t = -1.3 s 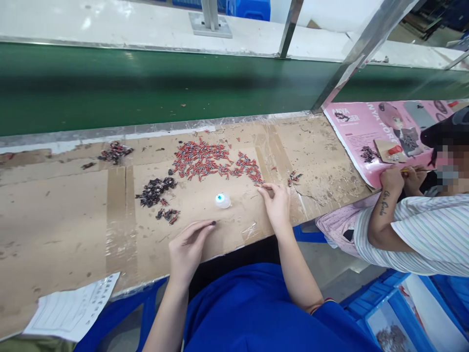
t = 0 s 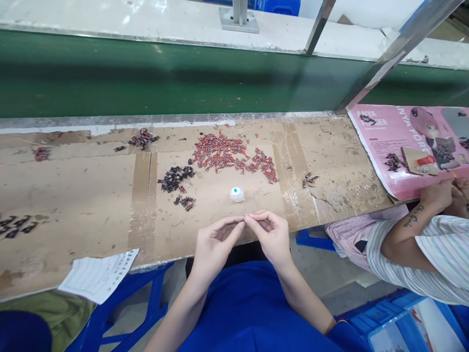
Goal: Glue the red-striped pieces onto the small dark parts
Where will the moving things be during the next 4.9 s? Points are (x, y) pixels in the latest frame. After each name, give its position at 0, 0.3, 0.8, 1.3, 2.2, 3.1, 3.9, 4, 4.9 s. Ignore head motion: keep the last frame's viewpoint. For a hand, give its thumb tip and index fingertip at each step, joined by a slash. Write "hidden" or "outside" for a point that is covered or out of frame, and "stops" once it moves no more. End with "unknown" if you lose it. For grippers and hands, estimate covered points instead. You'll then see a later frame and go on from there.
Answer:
white glue bottle with teal nozzle: (237, 195) (237, 195) (237, 195) (241, 193) (270, 196) (260, 207) (258, 207) (259, 207) (248, 200)
small dark part: (243, 221) (243, 223) (191, 203) hidden hidden hidden hidden hidden hidden
red-striped piece: (245, 219) (246, 222) (193, 202) hidden hidden hidden hidden hidden hidden
left hand: (247, 224)/(246, 221) (248, 226)/(247, 222) (195, 208)/(195, 203) (171, 183)/(174, 187) (161, 190)/(174, 185) (231, 217)/(231, 213) (231, 217)/(231, 214) (231, 217)/(231, 214) (226, 217)/(225, 216)
right hand: (245, 218)/(247, 221) (246, 224)/(250, 222) (248, 205)/(255, 193) (236, 199)/(240, 190) (265, 199)/(264, 193) (255, 204)/(256, 209) (253, 206)/(254, 209) (254, 205)/(255, 209) (256, 202)/(261, 187)

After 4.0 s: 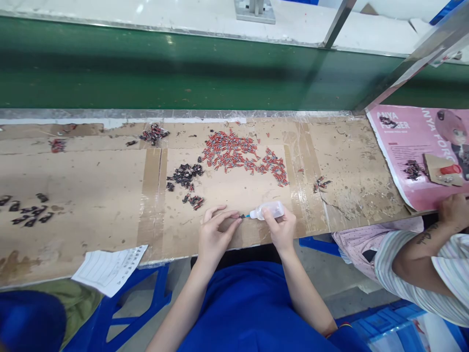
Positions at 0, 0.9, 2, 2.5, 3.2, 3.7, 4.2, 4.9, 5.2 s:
white glue bottle with teal nozzle: (267, 211) (257, 204) (257, 204) (257, 204) (257, 204) (272, 199) (281, 203) (266, 208) (265, 207)
small dark part: (242, 216) (236, 217) (251, 230) (251, 230) (195, 203) hidden hidden hidden hidden
red-striped piece: hidden hidden (254, 228) (253, 228) (197, 202) hidden hidden hidden hidden
small dark part: hidden hidden hidden hidden hidden (190, 185) (237, 208) stops
left hand: (238, 218)/(238, 215) (233, 218)/(232, 216) (247, 233)/(252, 230) (248, 234)/(249, 232) (192, 206)/(192, 205) (188, 183)/(188, 187) (229, 206)/(232, 206) (235, 210)/(235, 210) (235, 209)/(236, 210)
right hand: (262, 208)/(263, 212) (264, 205)/(270, 189) (254, 230)/(252, 229) (253, 232)/(252, 232) (253, 211)/(262, 196) (267, 205)/(265, 192) (275, 200)/(273, 202) (258, 206)/(258, 209) (259, 205)/(259, 208)

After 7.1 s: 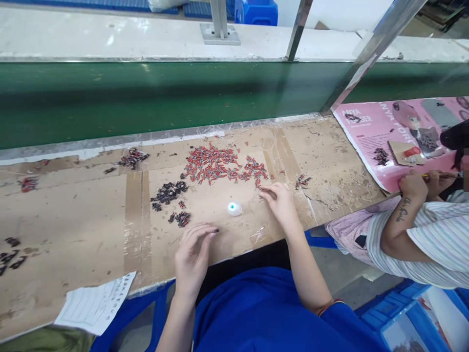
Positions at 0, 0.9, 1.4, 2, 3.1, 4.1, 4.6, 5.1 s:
white glue bottle with teal nozzle: (234, 209) (234, 209) (234, 209) (234, 209) (234, 209) (257, 203) (257, 210) (251, 214)
small dark part: (217, 231) (231, 229) (233, 237) (235, 238) (189, 220) hidden hidden hidden
red-striped piece: (259, 187) (243, 226) (235, 235) (237, 236) (192, 219) hidden hidden hidden
small dark part: hidden hidden hidden hidden hidden (167, 203) (226, 222) (227, 221)
left hand: (211, 233)/(215, 230) (227, 233)/(231, 229) (231, 239)/(238, 234) (238, 239)/(239, 235) (190, 227)/(193, 221) (166, 206)/(165, 208) (222, 226)/(225, 223) (223, 224)/(222, 221)
right hand: (262, 191)/(258, 187) (248, 225)/(242, 226) (248, 238)/(232, 239) (245, 239)/(235, 244) (240, 225)/(240, 212) (252, 207)/(252, 201) (252, 209)/(254, 213) (244, 214)/(246, 216)

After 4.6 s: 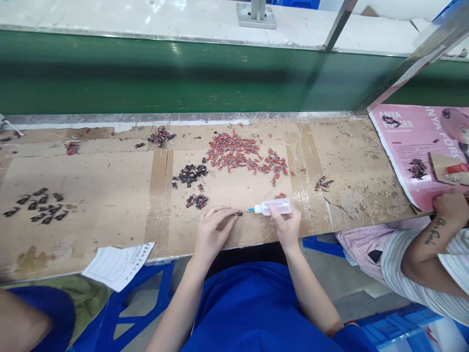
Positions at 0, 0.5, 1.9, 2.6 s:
white glue bottle with teal nozzle: (273, 207) (266, 210) (266, 209) (252, 206)
small dark part: (240, 213) (241, 213) (241, 213) (230, 212)
left hand: (236, 216)/(239, 214) (237, 215)/(236, 212) (237, 215)/(235, 213) (225, 212)/(230, 212)
right hand: (268, 205)/(269, 210) (259, 208)/(260, 211) (262, 207)/(262, 210) (248, 216)/(257, 193)

